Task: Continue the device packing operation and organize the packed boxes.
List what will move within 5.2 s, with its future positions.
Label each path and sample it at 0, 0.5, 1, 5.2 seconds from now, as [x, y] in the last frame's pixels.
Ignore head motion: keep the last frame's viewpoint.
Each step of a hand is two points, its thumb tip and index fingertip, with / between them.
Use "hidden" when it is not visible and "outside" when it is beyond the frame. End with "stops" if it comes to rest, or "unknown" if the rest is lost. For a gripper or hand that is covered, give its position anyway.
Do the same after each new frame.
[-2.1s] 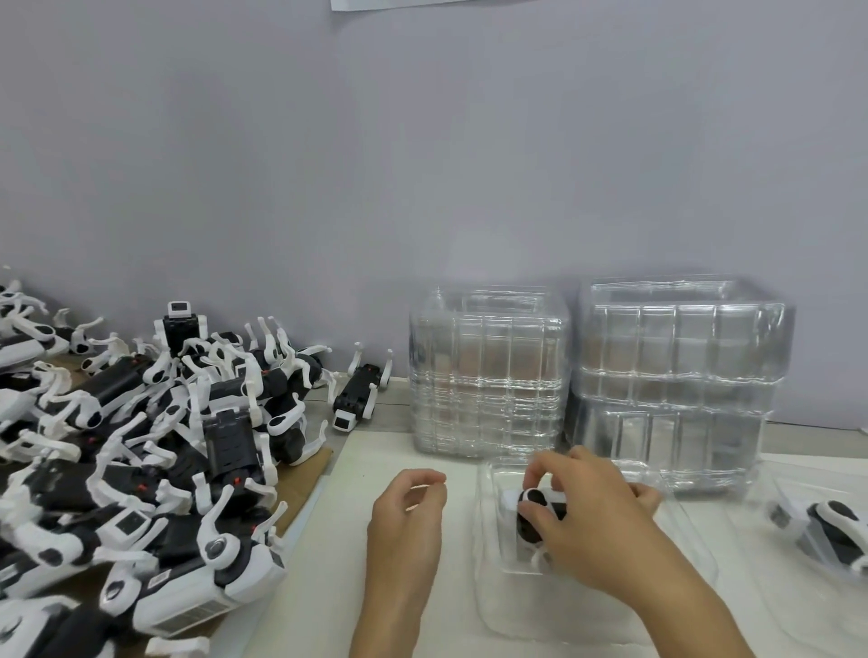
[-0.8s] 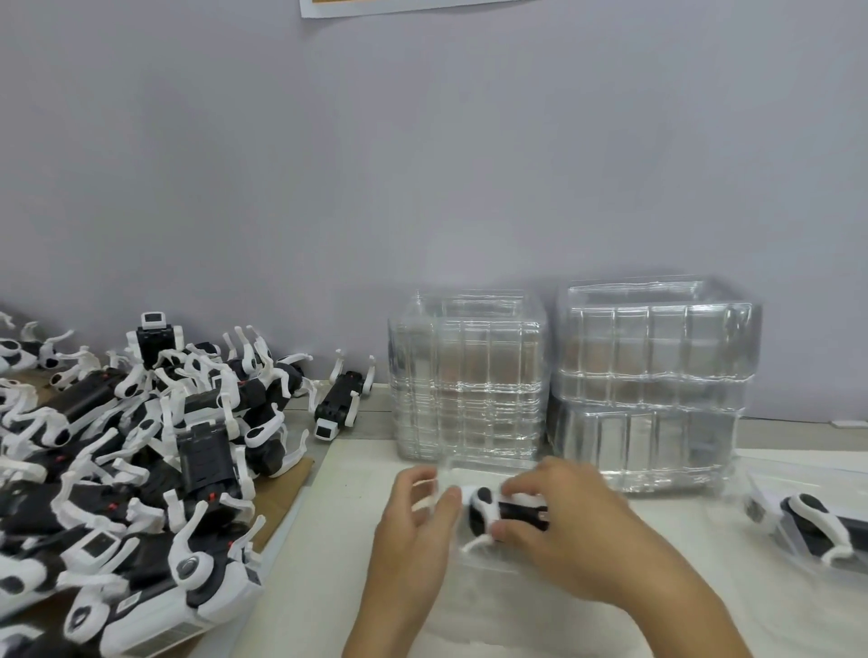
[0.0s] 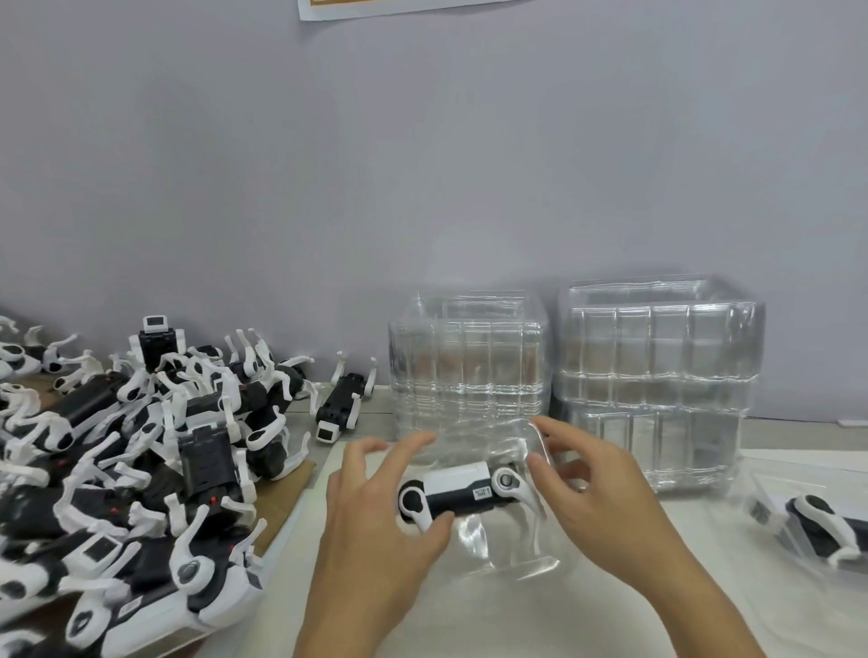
black and white robot dog toy: [461, 491] [461, 488] [462, 486] [443, 434]
clear plastic insert tray: [475, 509] [469, 503] [470, 503] [433, 457]
left hand: [461, 510]/[452, 439] [462, 510]/[438, 436] [471, 501]/[439, 425] [438, 505]/[449, 492]
right hand: [528, 453]/[520, 416] [523, 458]/[521, 407] [485, 486]/[502, 392] [466, 475]/[442, 467]

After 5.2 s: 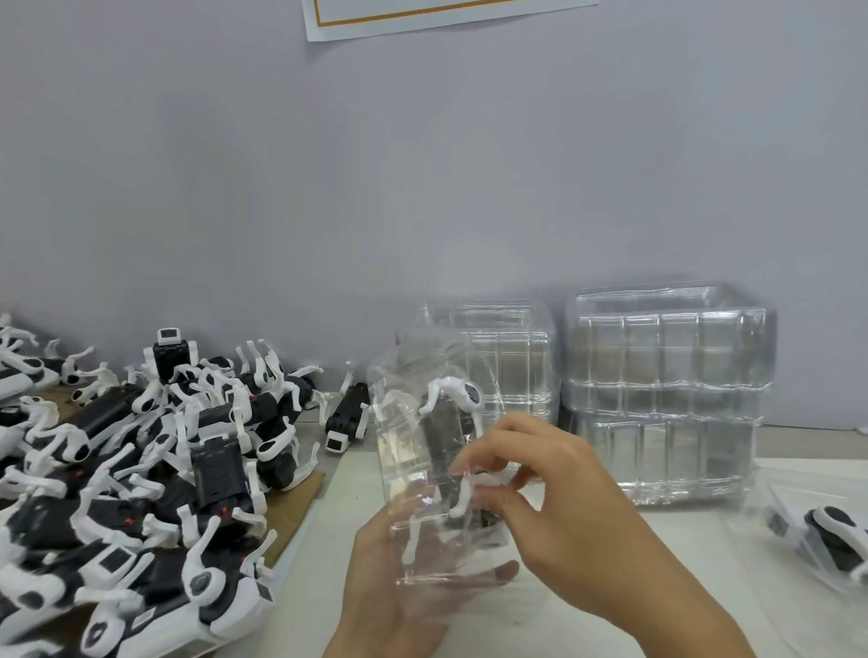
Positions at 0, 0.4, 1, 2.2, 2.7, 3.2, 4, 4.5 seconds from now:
black and white robot dog toy: [450, 445] [443, 441] [457, 455] [531, 538] [542, 519] [666, 541] [850, 548] outside
clear plastic insert tray: [441, 468] [425, 457] [457, 472] [527, 566] [538, 562] [664, 563] [836, 562] outside
right hand: [474, 486]/[450, 479] [481, 500]/[471, 476] [547, 405]/[532, 365] [586, 513]/[598, 486] [446, 487]/[451, 424] [500, 520]/[491, 483] [633, 507]/[627, 523] [747, 501]/[726, 492]

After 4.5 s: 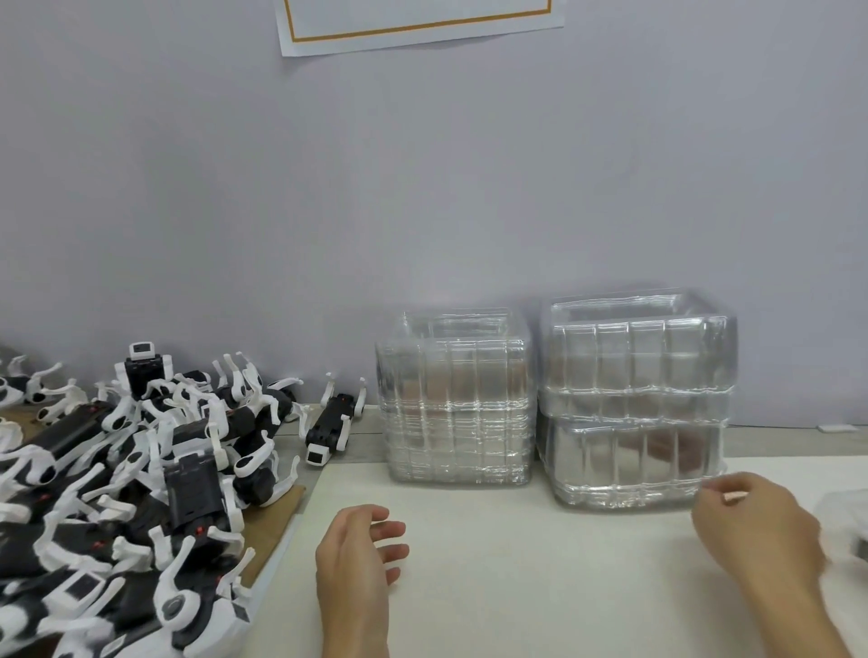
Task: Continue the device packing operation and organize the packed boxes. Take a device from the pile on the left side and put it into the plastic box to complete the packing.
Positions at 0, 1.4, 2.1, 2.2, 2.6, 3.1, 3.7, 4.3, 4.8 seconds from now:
clear ribbed plastic box: [637, 346] [613, 244] [434, 452] [442, 454] [444, 461] [435, 227] [454, 331] stops
clear plastic insert tray: hidden [611, 242] [439, 455] [449, 457] [589, 416] [681, 481] [502, 533] [483, 566] [479, 571]
black and white robot dog toy: [331, 423] [331, 423] [331, 423] [331, 423] [331, 423] [331, 423] [331, 423] [331, 423] [359, 422]
left hand: [371, 518]/[392, 517] [406, 507]/[423, 507] [444, 546]/[454, 494] [464, 529]/[456, 493] [388, 485]/[393, 475] [421, 268]/[428, 258] [430, 391]/[440, 407] [385, 434]/[387, 425] [337, 415]/[349, 424]
right hand: [716, 501]/[696, 493] [595, 210]/[604, 188] [433, 436]/[450, 402] [442, 440]/[453, 412] [587, 370]/[603, 363] [643, 449]/[654, 411] [468, 601]/[455, 563] [534, 508]/[525, 486] [530, 504]/[522, 488]

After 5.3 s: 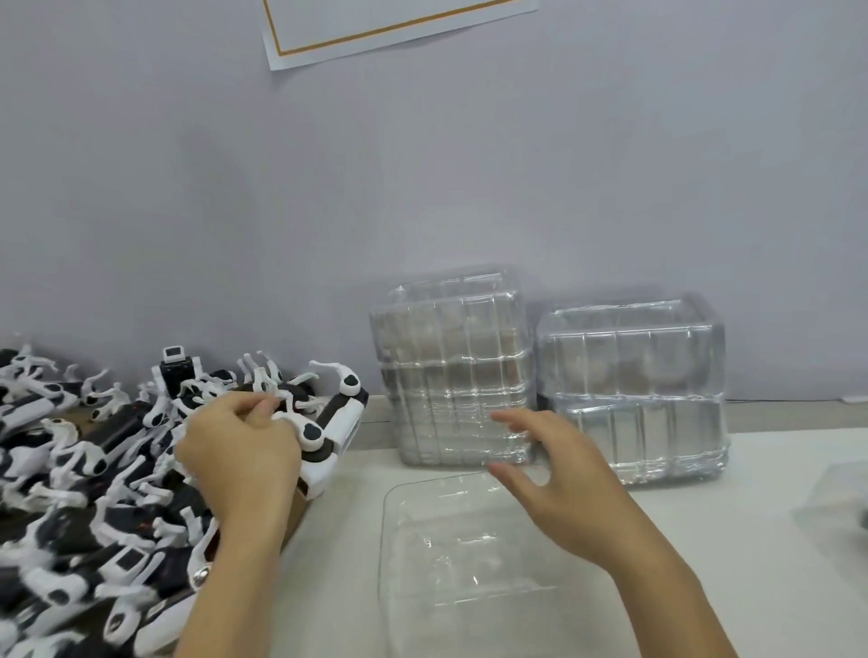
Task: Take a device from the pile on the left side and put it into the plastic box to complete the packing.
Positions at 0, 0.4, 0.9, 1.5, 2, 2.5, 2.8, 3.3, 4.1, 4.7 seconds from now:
black and white robot dog toy: [325, 431] [407, 467] [507, 419] [462, 497] [463, 479] [467, 502] [472, 503] [478, 506] [478, 518] [471, 522]
left hand: [261, 415]/[273, 398] [330, 453]/[346, 451] [384, 463]/[396, 449] [417, 498]/[441, 478] [403, 474]/[433, 484] [413, 460]/[434, 488] [434, 474]/[441, 479] [438, 474]/[439, 471] [431, 511]/[435, 475] [431, 510]/[434, 474]
right hand: [486, 461]/[486, 414] [404, 493]/[382, 403] [486, 448]/[493, 423] [464, 513]/[455, 505] [483, 494]/[448, 473] [476, 514]/[456, 503] [476, 514]/[455, 503] [487, 517]/[459, 509] [475, 527]/[450, 493] [464, 543]/[423, 517]

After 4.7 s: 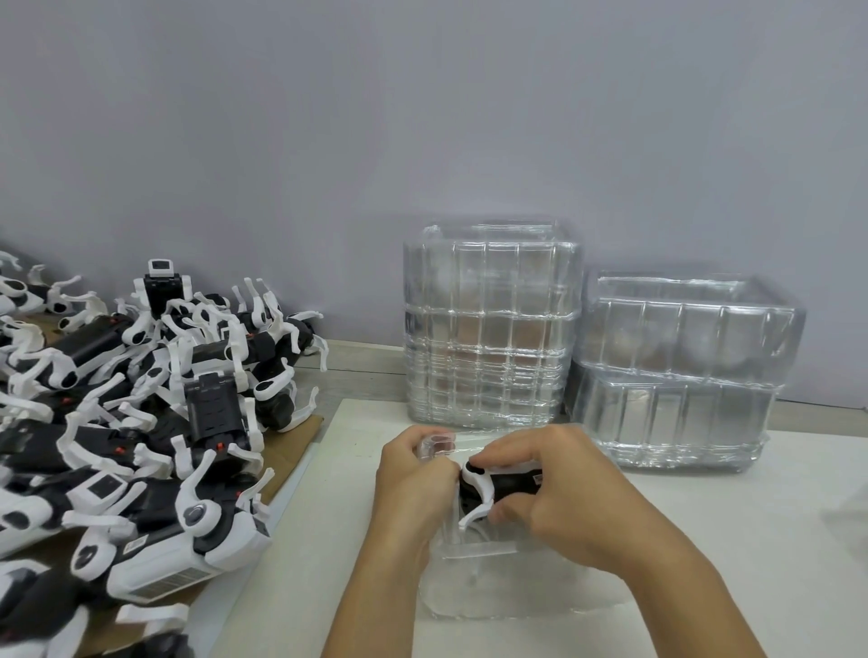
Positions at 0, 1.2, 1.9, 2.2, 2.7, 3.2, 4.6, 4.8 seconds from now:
clear plastic insert tray: [518, 532] [522, 518] [521, 520] [522, 521] [519, 521] [530, 510] [572, 451] [574, 432]
black and white robot dog toy: [505, 488] [519, 480] [518, 481] [514, 478] [511, 482] [524, 482] [541, 436] [543, 410]
left hand: [451, 470]/[458, 433] [451, 462]/[458, 425] [444, 464]/[459, 428] [444, 462]/[459, 428] [442, 444]/[458, 426] [449, 438]/[476, 412] [573, 544]/[571, 406] [579, 526]/[580, 387]
right hand: [491, 509]/[455, 477] [547, 469]/[561, 453] [548, 466]/[555, 442] [452, 488]/[459, 444] [461, 490]/[464, 449] [538, 454]/[536, 406] [637, 376]/[610, 364] [667, 360]/[637, 345]

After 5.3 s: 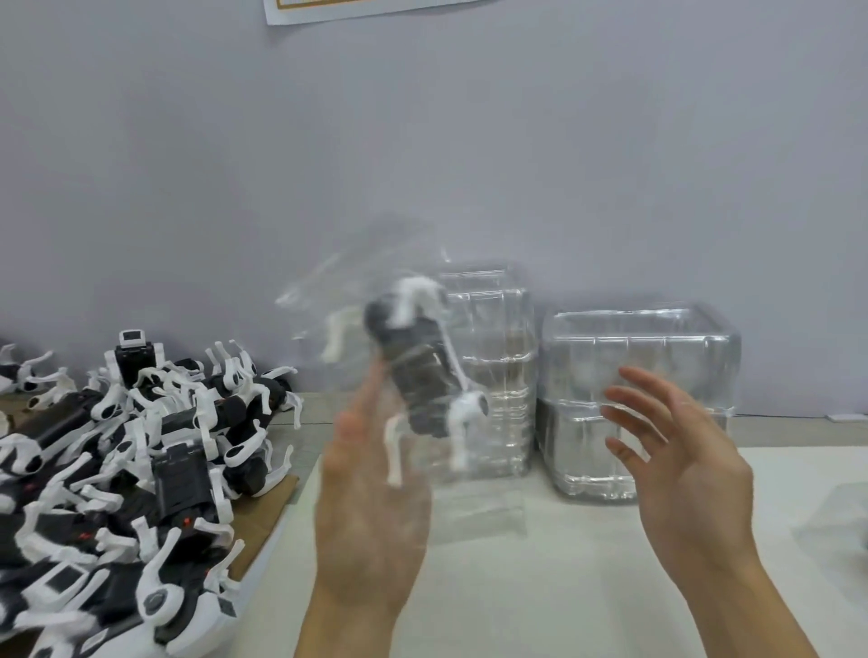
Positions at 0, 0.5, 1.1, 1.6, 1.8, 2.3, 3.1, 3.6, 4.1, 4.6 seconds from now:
clear plastic insert tray: [404, 380] [372, 402] [516, 546] [465, 576] [648, 575] [706, 582] outside outside stops
black and white robot dog toy: [420, 364] [387, 378] [507, 513] [458, 552] [626, 546] [678, 538] outside outside stops
clear ribbed plastic box: [642, 355] [642, 355] [642, 355] [642, 355] [642, 355] [642, 355] [642, 355] [642, 355] [632, 359] [607, 304]
left hand: [400, 410]/[405, 357] [245, 398]/[336, 356] [549, 520]/[516, 452] [429, 489]/[407, 504] [456, 456]/[469, 473] [429, 471]/[440, 474] [428, 472]/[438, 477] [431, 470]/[440, 476] [445, 464]/[453, 469] [518, 430]/[521, 419]
right hand: [668, 396]/[623, 376] [648, 396]/[604, 382] [611, 394]/[585, 378] [447, 450]/[420, 439] [462, 443]/[437, 437] [462, 490]/[470, 447] [689, 486]/[704, 474] [699, 450]/[714, 423] [600, 364]/[592, 337] [621, 332]/[628, 307]

